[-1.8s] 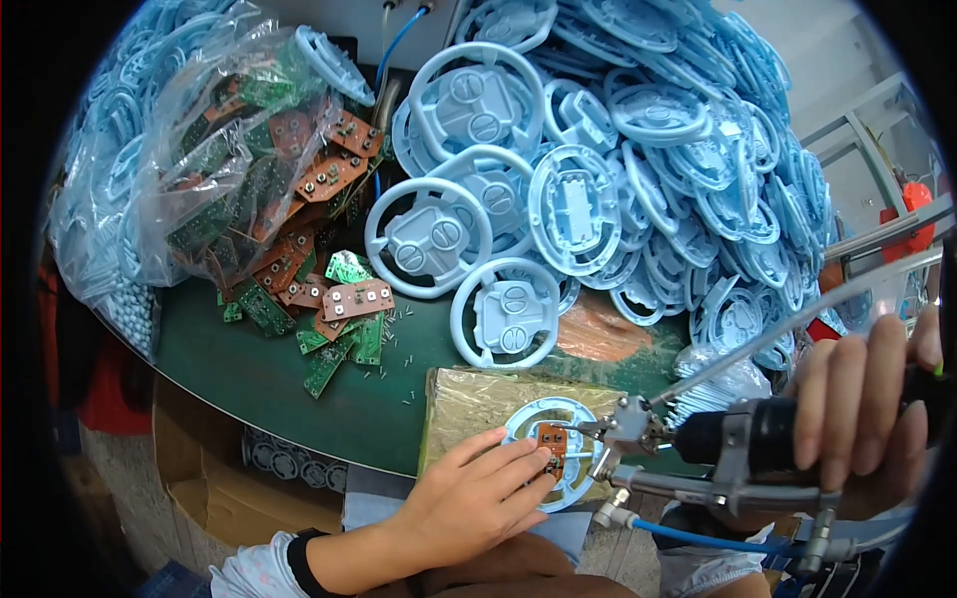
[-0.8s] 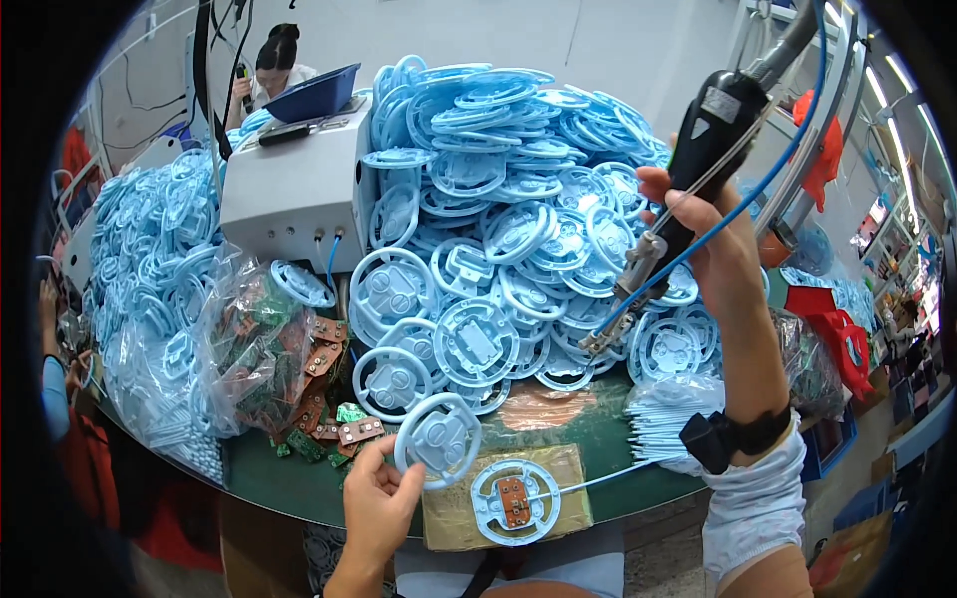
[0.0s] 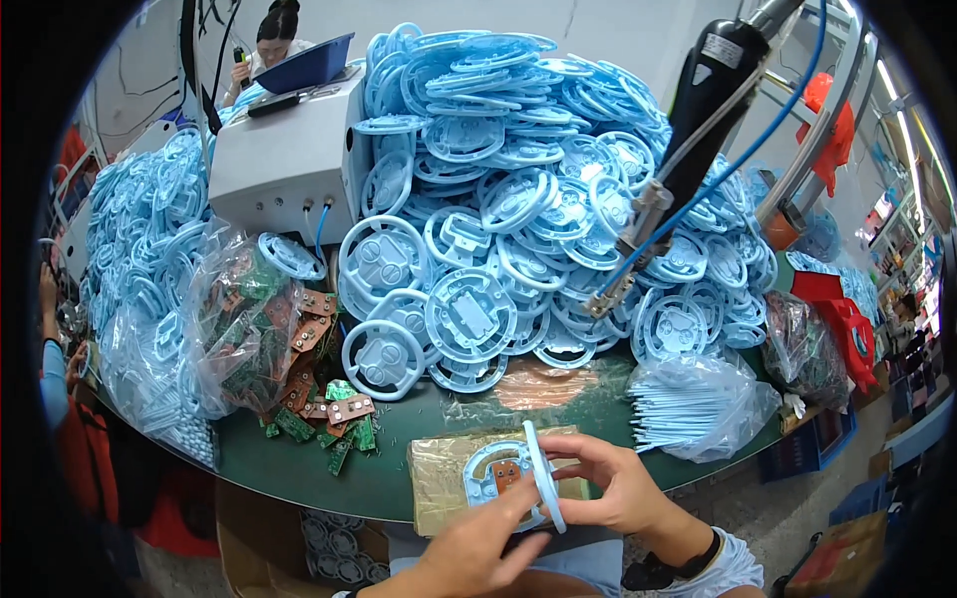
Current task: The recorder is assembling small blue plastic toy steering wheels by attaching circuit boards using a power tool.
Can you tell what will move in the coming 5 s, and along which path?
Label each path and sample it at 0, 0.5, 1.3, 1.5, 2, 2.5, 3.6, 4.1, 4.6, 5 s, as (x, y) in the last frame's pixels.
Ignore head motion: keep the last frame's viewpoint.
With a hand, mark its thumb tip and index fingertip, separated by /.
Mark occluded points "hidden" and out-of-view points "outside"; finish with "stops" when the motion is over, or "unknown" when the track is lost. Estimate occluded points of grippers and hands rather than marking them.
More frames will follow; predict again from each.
blue wheel half with circuit board and antenna: (502, 480) (522, 494) (537, 514) (537, 514) (514, 488) (509, 505) (527, 506) (538, 515) (541, 519) (531, 505)
blue steering wheel front cover: (543, 475) (536, 491) (548, 511) (549, 512) (509, 485) (508, 500) (541, 508) (551, 516) (552, 523) (528, 505)
left hand: (527, 525)/(523, 487) (494, 497)/(505, 474) (516, 528)/(528, 504) (515, 533)/(527, 507) (489, 518)/(474, 473) (500, 533)/(485, 492) (501, 537)/(508, 477) (516, 545)/(526, 512) (522, 548)/(530, 520) (509, 525)/(497, 512)
right hand: (550, 504)/(541, 439) (548, 527)/(521, 488) (562, 546)/(532, 514) (560, 548)/(531, 519) (571, 519)/(570, 486) (518, 543)/(513, 510) (559, 546)/(532, 511) (561, 551)/(536, 527) (566, 554)/(536, 537) (583, 528)/(587, 505)

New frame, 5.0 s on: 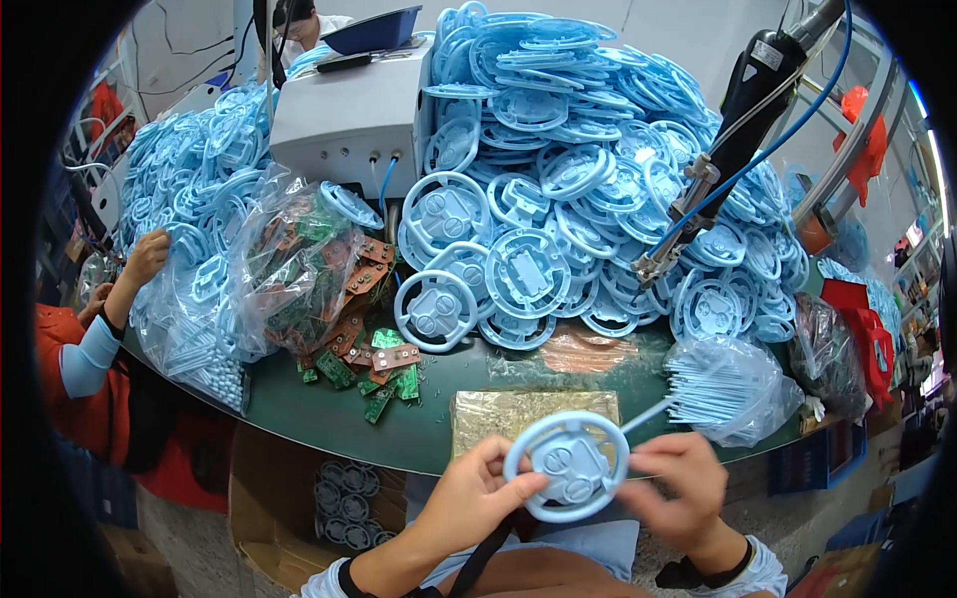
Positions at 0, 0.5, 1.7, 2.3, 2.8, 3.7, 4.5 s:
blue wheel half with circuit board and antenna: (565, 469) (569, 462) (575, 486) (573, 478) (585, 462) (582, 423) (558, 422)
blue steering wheel front cover: (567, 465) (570, 455) (591, 485) (585, 476) (586, 456) (578, 435) hidden
left hand: (548, 482)/(537, 469) (550, 487)/(537, 440) (562, 505)/(576, 474) (567, 491)/(560, 483) (552, 497)/(538, 469) (515, 455)/(506, 393) (532, 463)/(555, 387)
right hand: (619, 491)/(627, 466) (555, 506)/(551, 490) (602, 522)/(582, 493) (599, 506)/(572, 483) (564, 521)/(556, 488) (580, 446)/(584, 420) (586, 454)/(593, 429)

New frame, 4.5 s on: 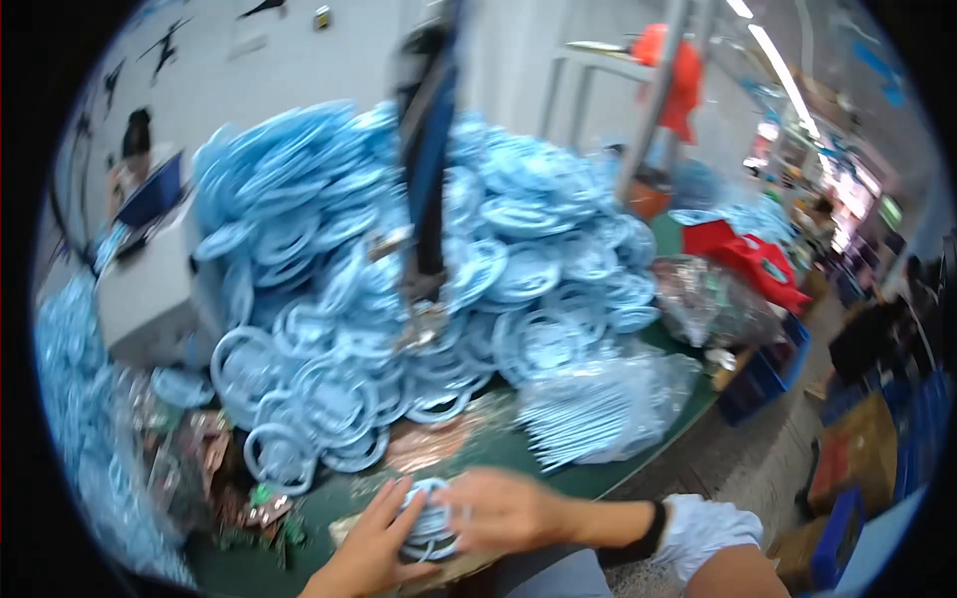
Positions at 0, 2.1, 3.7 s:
black power screwdriver: (425, 172) outside hidden
blue wheel half with circuit board and antenna: (428, 520) (433, 528) (411, 550)
left hand: (432, 557)/(412, 489) (444, 564)/(424, 499) (426, 583)/(430, 532)
right hand: (466, 540)/(457, 519) outside/(207, 527) unknown

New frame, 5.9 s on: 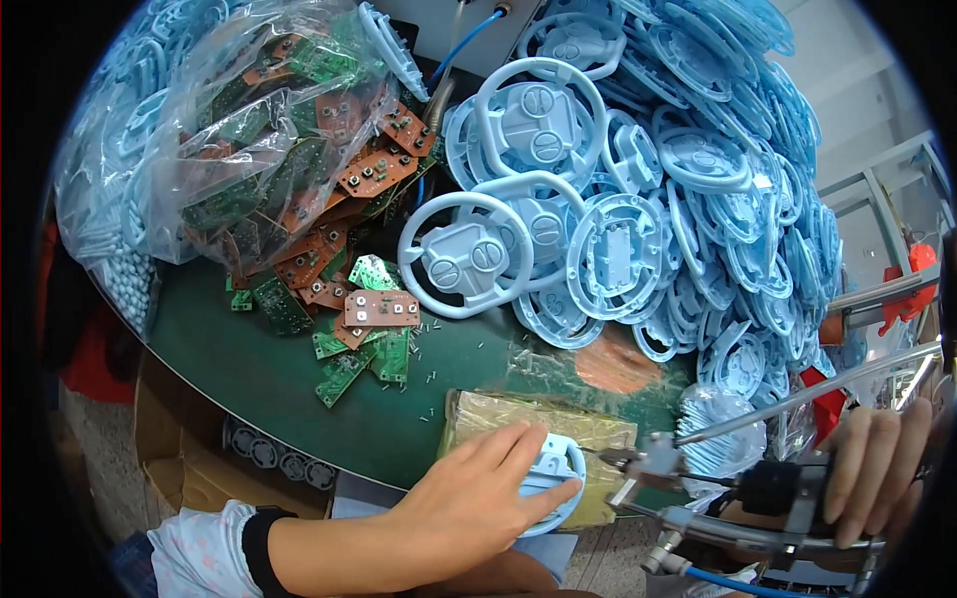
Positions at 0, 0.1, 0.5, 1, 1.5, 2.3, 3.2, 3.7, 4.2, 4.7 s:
black power screwdriver: (792, 490) (778, 486) (744, 466) (750, 562) (654, 550) (860, 483) (931, 322) (918, 283) (914, 272) (914, 272)
blue steering wheel back half: (616, 256) (616, 256) (616, 256) (616, 256) (616, 256) (616, 256) (616, 256) (614, 271) (596, 453) (592, 459)
left hand: (507, 529)/(578, 483) (508, 527)/(579, 481) (501, 510)/(531, 430) (504, 504)/(541, 405) (504, 507)/(539, 408) (391, 580)/(425, 517) (535, 348)/(526, 298) (599, 260)/(595, 226) (543, 509)/(536, 466) (308, 390)/(302, 376)

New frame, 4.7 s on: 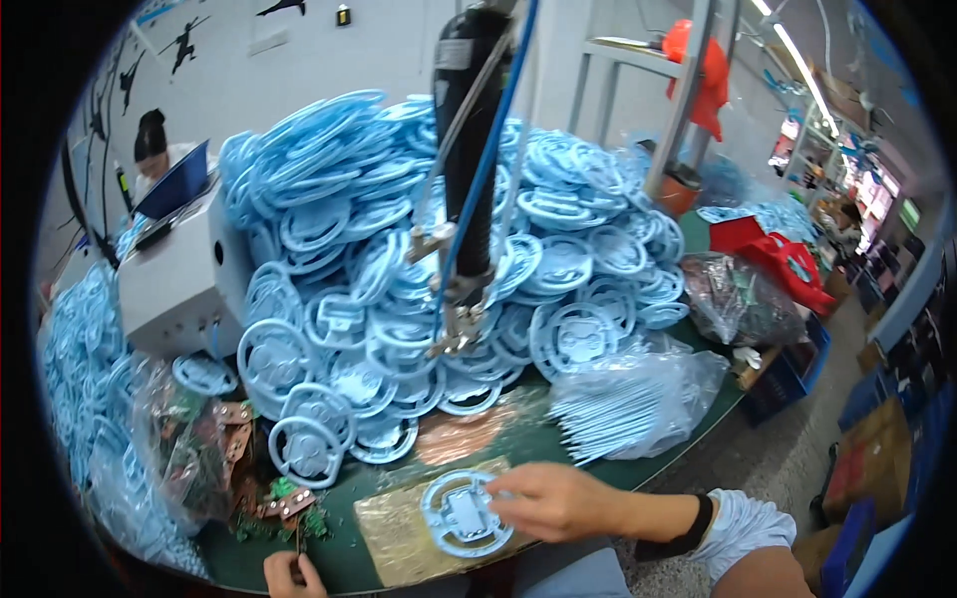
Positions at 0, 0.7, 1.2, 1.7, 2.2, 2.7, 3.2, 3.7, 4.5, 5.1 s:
brown circuit board: (299, 556) (416, 527) (420, 524) (415, 524) hidden (363, 548) (415, 549) (477, 545) (471, 566) (472, 531)
thin blue antenna rod: hidden hidden hidden hidden hidden (547, 458) (557, 472) (592, 471) (557, 502) (555, 504)
left hand: (301, 559)/(293, 554) (411, 545)/(391, 528) (439, 540)/(422, 533) (419, 525)/(413, 515) unknown
right hand: (509, 522)/(495, 507) (633, 410)/(631, 402) (639, 405)/(636, 398) (605, 429)/(596, 422) (590, 444)/(577, 437) (575, 465)/(564, 464) (578, 476)/(569, 469) (586, 474)/(580, 470) (538, 521)/(524, 516) (538, 522)/(527, 517)

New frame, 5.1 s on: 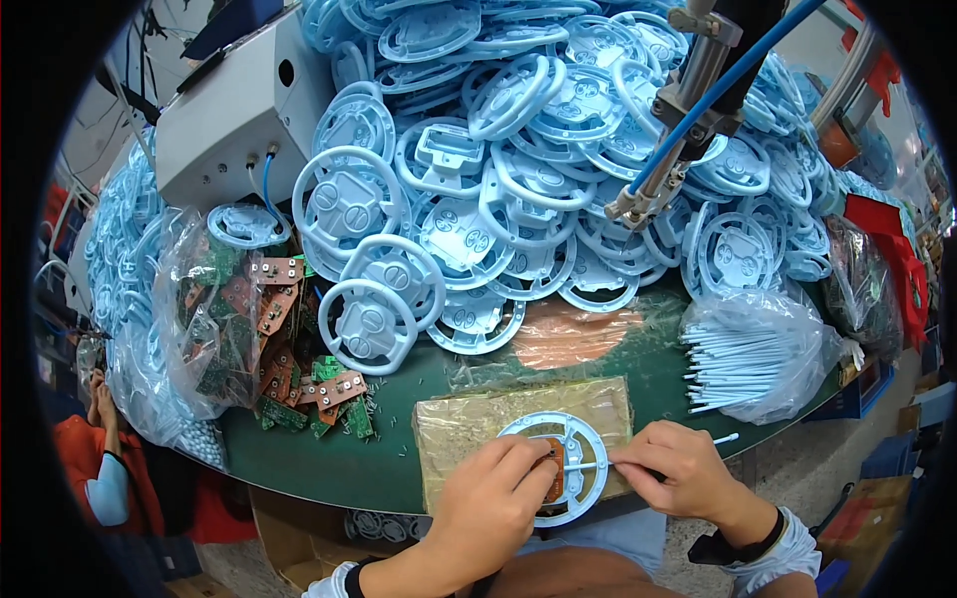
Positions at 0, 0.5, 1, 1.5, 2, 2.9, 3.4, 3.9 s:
black power screwdriver: (721, 72) (721, 72) (721, 72) (721, 72) (721, 72) (723, 495) (663, 501) (707, 518)
blue steering wheel back half: (550, 468) (547, 470) (548, 464) (544, 437) (537, 457) (544, 464) (549, 458) (553, 471)
brown circuit board: (550, 468) (545, 470) (545, 463) (539, 455) (534, 447) (545, 450) (552, 447) (556, 466)
left hand: (535, 491)/(551, 463) (529, 492)/(553, 472) (547, 500)/(546, 469) (565, 468)/(570, 438) (540, 486)/(569, 458) (559, 502)/(568, 474) (555, 501)/(575, 465) (559, 534)/(539, 478)
right hand: (624, 469)/(616, 461) (620, 470)/(613, 461) (615, 468)/(612, 457) (545, 546)/(485, 553) (815, 433)/(889, 357) (861, 539)/(833, 507) (756, 592)/(927, 313) unknown

